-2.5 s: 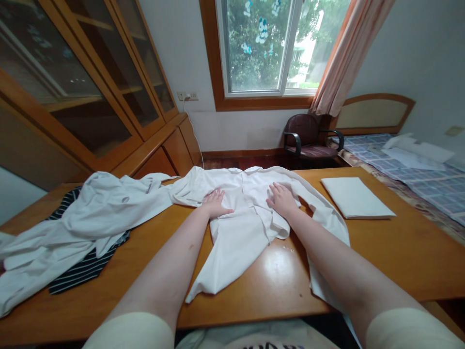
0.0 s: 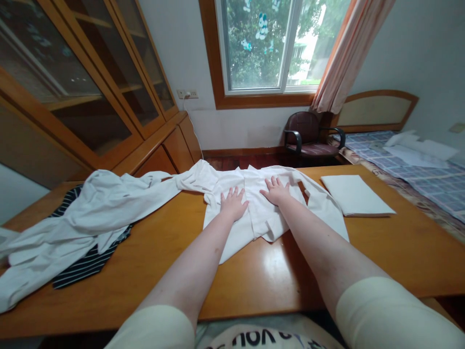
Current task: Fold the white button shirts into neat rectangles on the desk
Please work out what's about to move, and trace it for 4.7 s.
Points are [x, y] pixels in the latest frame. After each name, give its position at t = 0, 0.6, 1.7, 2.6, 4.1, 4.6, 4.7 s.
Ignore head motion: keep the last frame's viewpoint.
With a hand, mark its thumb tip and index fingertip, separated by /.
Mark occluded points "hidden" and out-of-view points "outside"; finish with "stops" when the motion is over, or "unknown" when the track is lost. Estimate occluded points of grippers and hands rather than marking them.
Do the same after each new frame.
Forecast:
white button shirt: [249, 202] [250, 201] [245, 205] [243, 206] [245, 216] [245, 223] [245, 226]
right hand: [260, 190]/[267, 179] [261, 202]/[269, 190] [273, 211]/[274, 197] [277, 212]/[276, 201] [305, 265]/[308, 262] [306, 267]/[306, 267] [303, 261]/[301, 262]

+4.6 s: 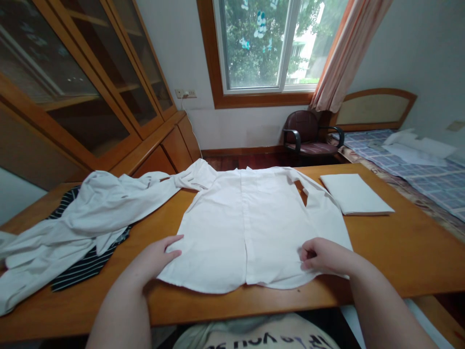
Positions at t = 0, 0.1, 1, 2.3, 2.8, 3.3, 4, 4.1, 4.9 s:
white button shirt: [244, 223] [244, 226] [243, 230] [244, 233] [248, 235] [248, 235] [247, 240] stops
left hand: [177, 251]/[180, 237] [175, 251]/[174, 237] [224, 265]/[232, 242] unknown
right hand: [305, 266]/[306, 266] [302, 260]/[300, 261] [250, 205]/[255, 189] [249, 213]/[255, 196] [253, 198]/[260, 188] unknown

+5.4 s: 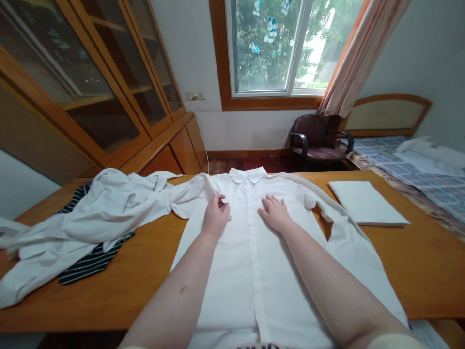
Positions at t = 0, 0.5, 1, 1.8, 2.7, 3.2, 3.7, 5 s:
left hand: [225, 204]/[224, 198] [240, 211]/[242, 198] [251, 230]/[257, 208] [233, 215]/[226, 203] [199, 193]/[200, 188] [191, 196]/[188, 193] [201, 196]/[199, 189] [215, 208]/[210, 196]
right hand: [259, 210]/[261, 200] [249, 224]/[247, 207] [259, 209]/[255, 206] [268, 199]/[267, 201] [261, 223]/[265, 220] [262, 223]/[267, 218] [263, 214]/[265, 218] [267, 233]/[266, 233]

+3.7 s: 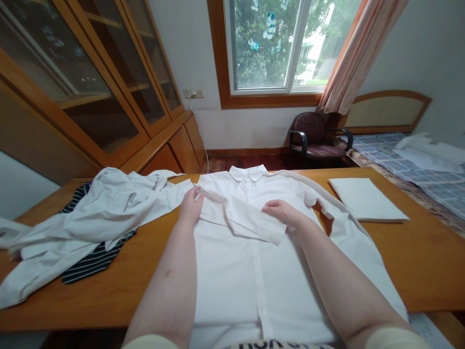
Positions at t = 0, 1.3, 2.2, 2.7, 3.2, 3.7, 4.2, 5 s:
left hand: [202, 194]/[200, 187] [216, 206]/[210, 195] [197, 210]/[195, 203] [193, 214]/[191, 210] [199, 210]/[206, 201] [214, 224]/[210, 202] [217, 229]/[218, 206] [226, 218]/[227, 221]
right hand: [264, 212]/[266, 215] [268, 230]/[267, 230] [278, 200]/[274, 205] [279, 202]/[278, 204] [283, 215]/[283, 216] [300, 220]/[305, 221] [298, 220]/[307, 218] [266, 239]/[264, 232]

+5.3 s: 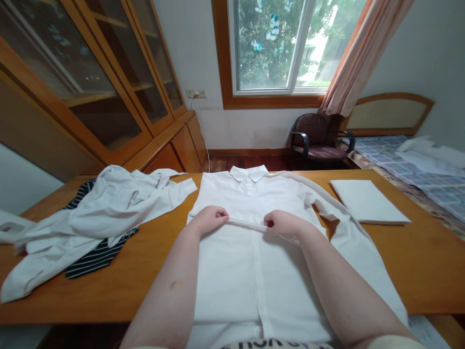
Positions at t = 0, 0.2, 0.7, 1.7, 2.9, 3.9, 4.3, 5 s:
left hand: [229, 218]/[228, 221] [225, 212]/[225, 215] [221, 206]/[215, 196] [220, 188]/[213, 181] [218, 184]/[207, 175] [187, 201]/[188, 199] [194, 210]/[192, 211] [190, 207]/[191, 210]
right hand: [271, 235]/[271, 234] [265, 226]/[272, 232] [255, 222]/[257, 205] unknown

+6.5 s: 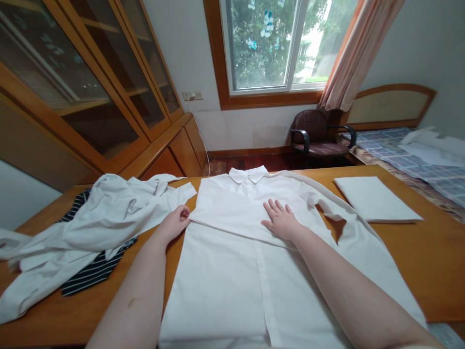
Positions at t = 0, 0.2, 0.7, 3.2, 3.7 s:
left hand: [191, 218]/[189, 216] [189, 221]/[191, 221] [200, 215]/[199, 205] [198, 211]/[198, 203] [193, 211]/[191, 206]

